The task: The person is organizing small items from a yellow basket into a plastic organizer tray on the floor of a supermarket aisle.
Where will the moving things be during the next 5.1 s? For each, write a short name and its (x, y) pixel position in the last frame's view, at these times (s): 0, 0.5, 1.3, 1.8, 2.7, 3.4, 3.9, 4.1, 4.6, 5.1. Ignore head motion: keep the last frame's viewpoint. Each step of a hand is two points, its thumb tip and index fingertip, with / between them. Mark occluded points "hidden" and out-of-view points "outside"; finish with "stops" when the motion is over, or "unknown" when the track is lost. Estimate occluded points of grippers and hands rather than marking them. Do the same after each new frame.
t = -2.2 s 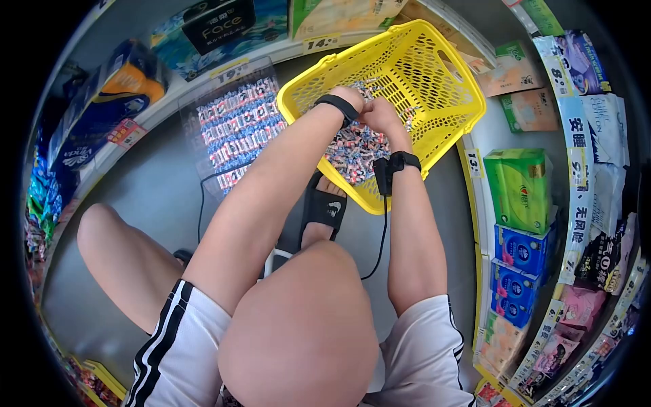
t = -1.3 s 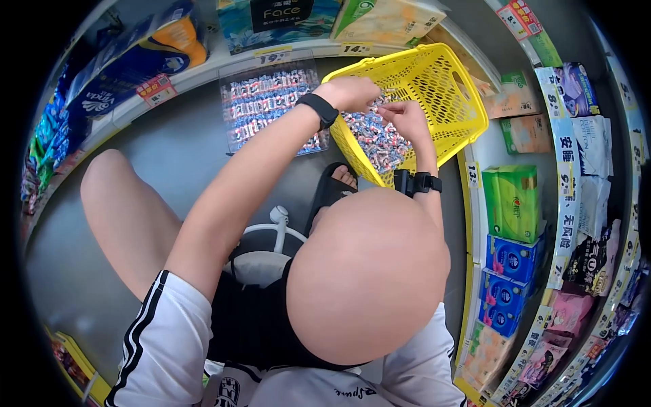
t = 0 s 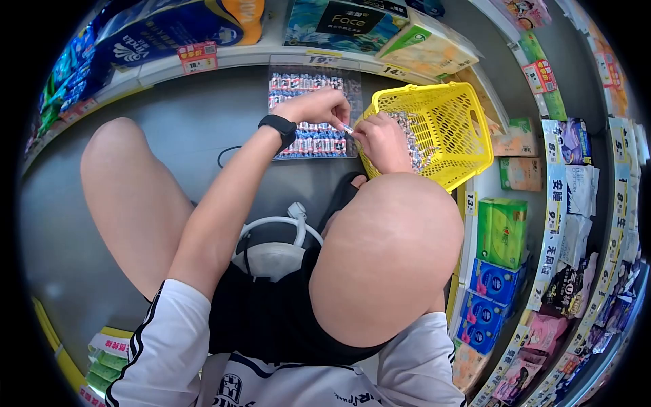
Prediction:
left hand: (342, 126)/(343, 118) (333, 135)/(339, 128) (343, 135)/(344, 134) (339, 137)/(346, 135) (324, 129)/(313, 98) (310, 133)/(298, 103) (312, 129)/(298, 102) (315, 126)/(298, 101) (314, 119)/(286, 100) (304, 116)/(288, 100)
right hand: (357, 133)/(361, 130) (350, 142)/(350, 141) (343, 146)/(343, 148) (343, 152)/(344, 154) (342, 143)/(341, 137) (318, 147)/(321, 106) (319, 146)/(320, 106) (319, 146)/(320, 106) (319, 146)/(321, 105) (318, 138)/(323, 102)

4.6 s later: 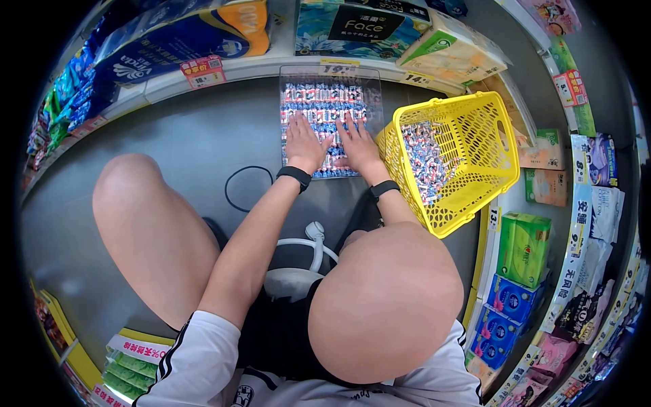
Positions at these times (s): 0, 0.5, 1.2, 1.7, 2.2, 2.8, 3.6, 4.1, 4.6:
left hand: (331, 135)/(302, 114) (320, 131)/(303, 114) (388, 131)/(414, 134) (441, 141)/(446, 143) (440, 144)/(438, 144) (421, 141)/(422, 140) (423, 143)/(427, 142) (443, 142)/(441, 142) (430, 117)/(433, 110)
right hand: (338, 162)/(338, 119) (336, 154)/(341, 116) (403, 160)/(402, 153) (447, 153)/(445, 150) (437, 156)/(437, 156) (419, 154)/(426, 153) (434, 156)/(437, 158) (442, 153)/(443, 147) (443, 125)/(442, 119)

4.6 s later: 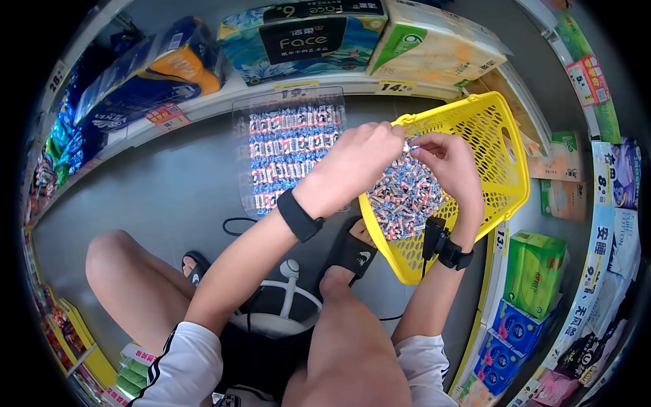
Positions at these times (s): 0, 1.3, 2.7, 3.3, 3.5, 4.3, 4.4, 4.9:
blue and white wrapped candy: (409, 147) (261, 126) (248, 127) (249, 127) (243, 127) hidden hidden hidden
left hand: (387, 148)/(391, 138) (263, 140)/(254, 125) (275, 168)/(249, 134) (271, 161)/(251, 133) (271, 158)/(250, 134) (379, 155)/(376, 150) (386, 162)/(381, 158) (425, 173)/(420, 168)
right hand: (414, 151)/(414, 143) (265, 118)/(272, 120) (255, 118)/(251, 120) (255, 120)/(247, 118) (257, 121)/(250, 116) (405, 147)/(403, 140) (410, 153)/(407, 147) (414, 165)/(418, 161)

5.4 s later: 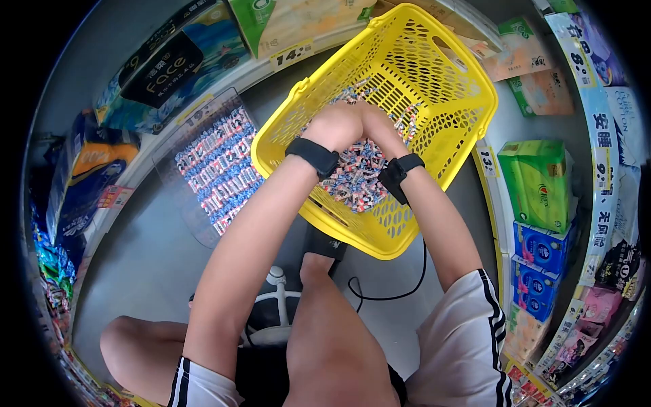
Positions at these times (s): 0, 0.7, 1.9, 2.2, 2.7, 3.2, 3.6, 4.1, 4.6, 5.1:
blue and white wrapped candy: hidden hidden (354, 111) (360, 119) (374, 119) (373, 119) (355, 119) (276, 118) (188, 152) (181, 166)
left hand: (347, 127)/(349, 122) (335, 121)/(333, 121) (338, 122)/(354, 113) (349, 136)/(353, 122) (353, 123)/(357, 120) (363, 113)/(361, 112) (344, 117)/(344, 106) (265, 119)/(257, 107) (186, 156)/(182, 150) (181, 170)/(186, 169)
right hand: (344, 123)/(354, 115) (341, 127)/(350, 119) (360, 130)/(364, 125) (364, 125)/(366, 127) (379, 122)/(379, 120) (378, 132)/(381, 129) (366, 136)/(367, 123) (283, 128)/(290, 112) (194, 149)/(192, 137) (177, 163)/(180, 150)

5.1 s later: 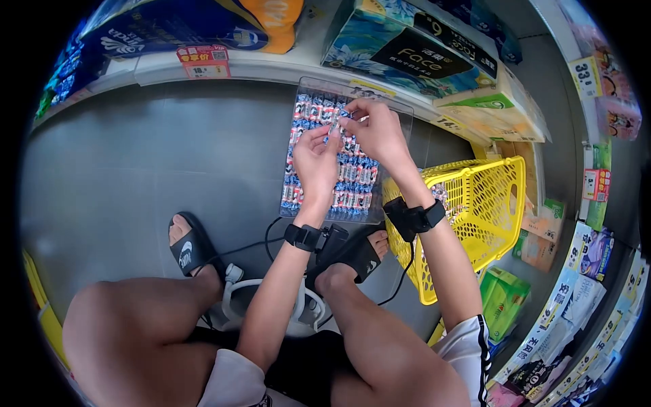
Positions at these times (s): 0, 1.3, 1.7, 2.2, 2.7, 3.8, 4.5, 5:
blue and white wrapped candy: (337, 122) (311, 118) (310, 118) (312, 116) (323, 116) (312, 108) stops
left hand: (338, 128)/(330, 126) (312, 135)/(302, 128) (313, 131)/(301, 123) (314, 129)/(299, 121) (328, 132)/(319, 121) (312, 129)/(315, 114) (318, 145)/(309, 115) (325, 136)/(314, 112)
right hand: (343, 119)/(349, 109) (311, 107)/(316, 103) (311, 105)/(314, 102) (316, 104)/(315, 98) (327, 108)/(326, 103) (324, 104)/(316, 98) (322, 111)/(309, 99) (324, 110)/(311, 97)

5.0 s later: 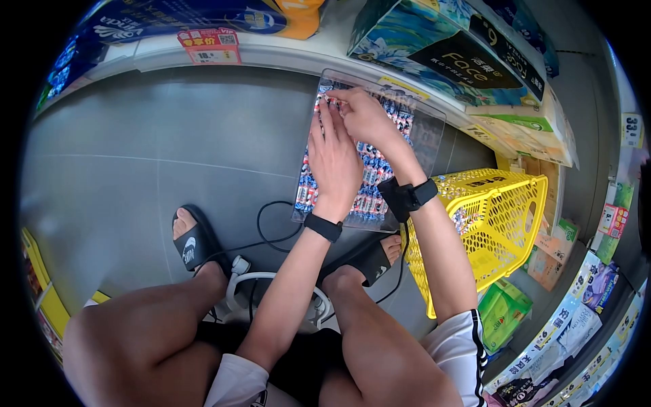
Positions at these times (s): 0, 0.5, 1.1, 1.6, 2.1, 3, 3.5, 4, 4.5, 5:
left hand: (348, 137)/(337, 110) (349, 138)/(333, 110) (377, 147)/(379, 130) (470, 222)/(479, 219) (487, 252)/(493, 250) (470, 224)/(466, 222) (451, 220)/(448, 217) (443, 223)/(442, 219) (458, 239)/(452, 238) (469, 241)/(476, 232)
right hand: (347, 107)/(333, 91) (343, 107)/(329, 93) (396, 137)/(386, 121) (494, 219)/(492, 215) (478, 215)/(477, 212) (444, 225)/(443, 222) (440, 223)/(442, 218) (434, 228)/(437, 225) (448, 236)/(447, 222) (470, 242)/(473, 231)

